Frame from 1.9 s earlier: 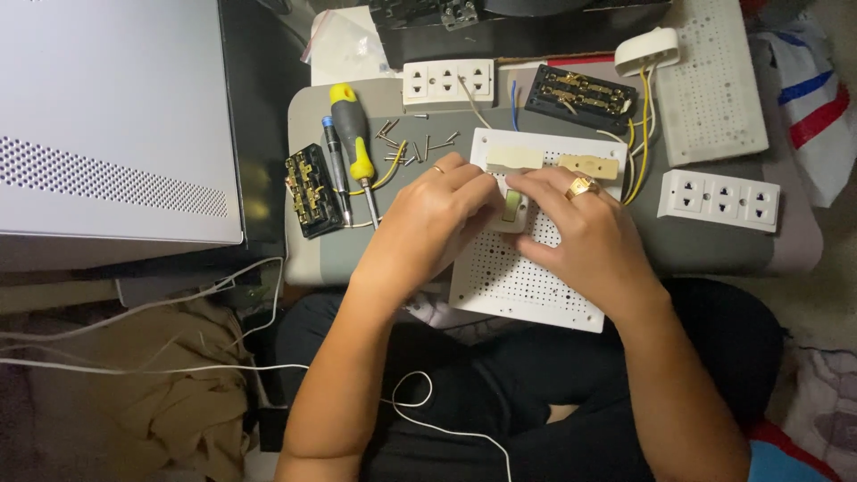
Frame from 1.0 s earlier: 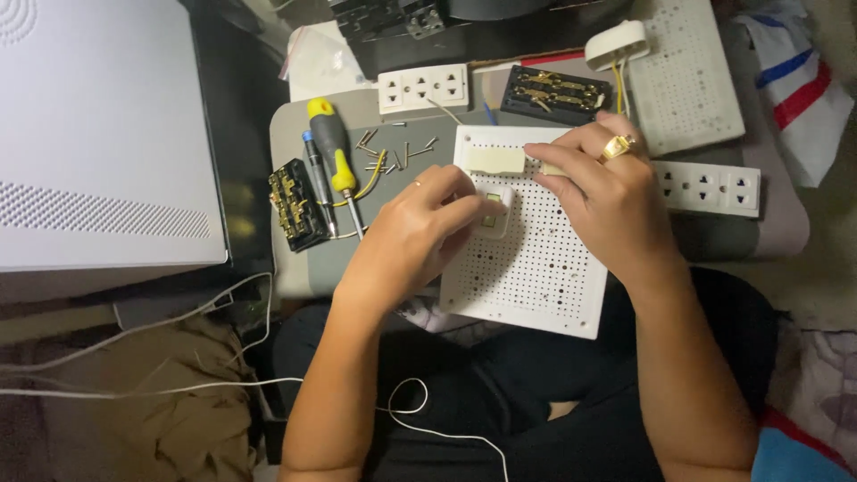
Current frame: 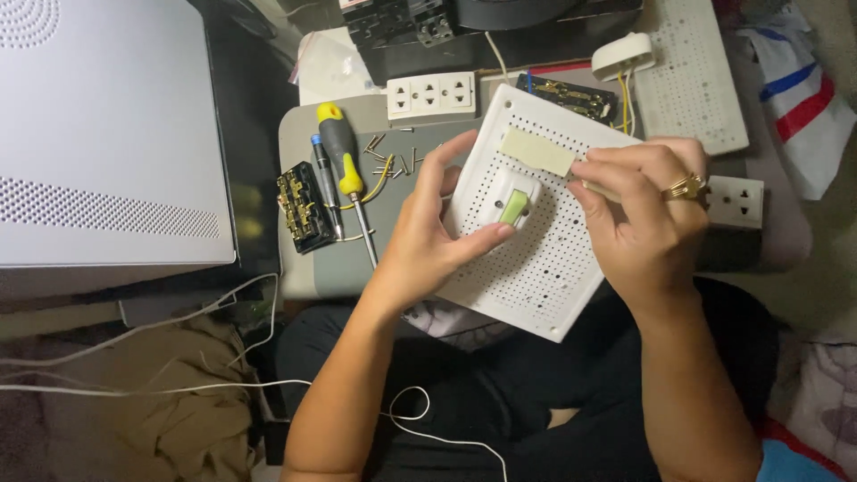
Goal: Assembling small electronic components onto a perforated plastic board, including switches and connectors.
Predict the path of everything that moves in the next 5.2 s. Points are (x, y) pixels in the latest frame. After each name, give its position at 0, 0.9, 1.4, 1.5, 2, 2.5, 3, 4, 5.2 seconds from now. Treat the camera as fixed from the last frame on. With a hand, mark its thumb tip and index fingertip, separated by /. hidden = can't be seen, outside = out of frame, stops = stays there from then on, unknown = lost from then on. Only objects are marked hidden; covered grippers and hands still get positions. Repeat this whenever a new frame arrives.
white perforated plastic board with fuse holders: (533, 214) (489, 356) (496, 239) (496, 191) (520, 155) (514, 153) (513, 155) (510, 156) (504, 159)
white switch with green rocker: (512, 204) (513, 354) (534, 267) (530, 239) (527, 214) (521, 212) (509, 217) (501, 217) (493, 234)
left hand: (511, 230)/(478, 138) (496, 379)/(525, 303) (506, 267)/(516, 235) (511, 241)/(515, 229) (514, 240)/(511, 225) (507, 236)/(496, 229) (489, 232)/(479, 231) (481, 234)/(473, 232) (483, 250)/(498, 204)
right hand: (568, 166)/(585, 167) (528, 337)/(535, 318) (565, 248)/(543, 234) (569, 240)/(553, 209) (544, 253)/(565, 210) (541, 248)/(553, 211) (528, 255)/(551, 199) (532, 253)/(553, 220) (523, 257)/(544, 208)

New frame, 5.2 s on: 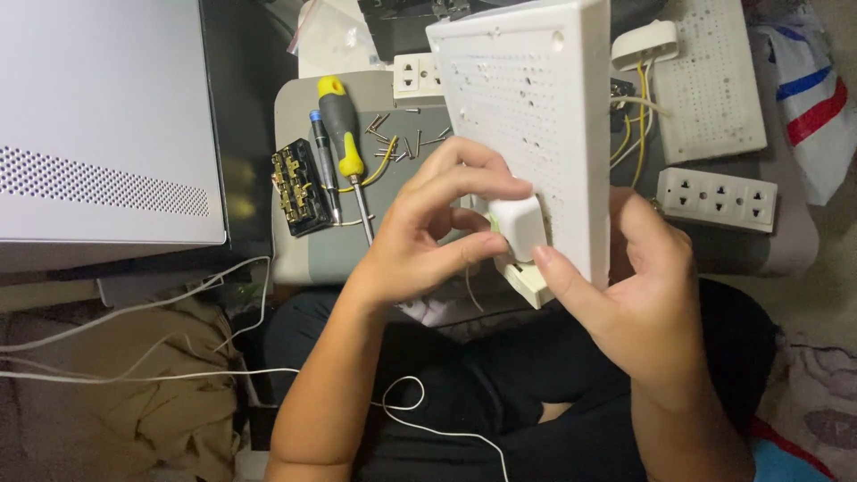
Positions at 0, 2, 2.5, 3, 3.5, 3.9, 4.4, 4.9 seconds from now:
white perforated plastic board with fuse holders: (528, 145) (681, 145) (537, 153) (528, 151) (524, 151) (515, 152) stops
white switch with green rocker: (517, 225) (664, 223) (494, 235) (493, 235) (495, 230) (497, 233) (501, 228) (530, 228)
left hand: (506, 242)/(524, 193) (635, 228)/(701, 182) (474, 241)/(513, 193) (477, 244)/(512, 195) (473, 239)/(508, 184) (480, 244)/(513, 192) (487, 242)/(508, 193) (521, 253)/(530, 192)
right hand: (541, 251)/(567, 200) (718, 259)/(742, 213) (560, 251)/(582, 185) (553, 257)/(569, 203) (549, 259)/(563, 210) (549, 260)/(558, 197) (564, 258)/(555, 206) (517, 268)/(579, 217)

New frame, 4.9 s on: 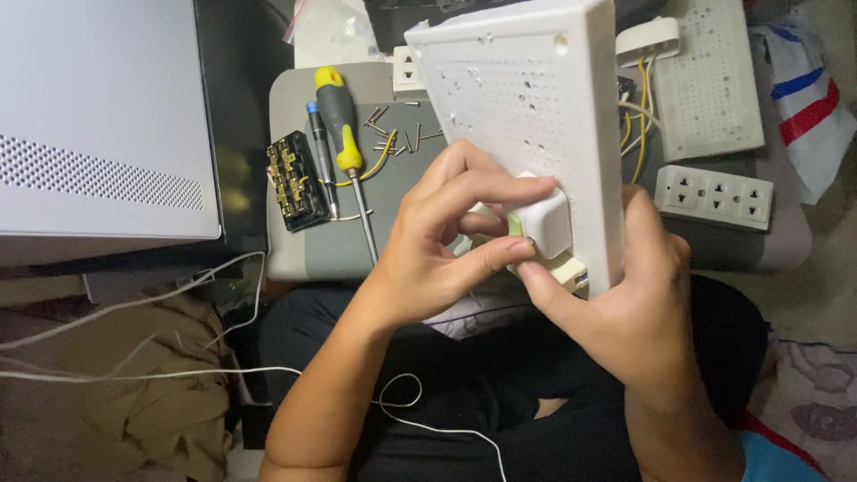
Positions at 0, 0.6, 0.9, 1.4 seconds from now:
white perforated plastic board with fuse holders: (522, 147) (532, 147) (548, 140) (533, 135)
white switch with green rocker: (541, 222) (551, 222) (564, 210) (553, 190)
left hand: (531, 247)/(541, 186) (542, 252)/(553, 184) (540, 242)/(557, 182) (545, 221)/(554, 159)
right hand: (523, 263)/(586, 212) (541, 258)/(593, 208) (558, 241)/(602, 177) (558, 217)/(586, 137)

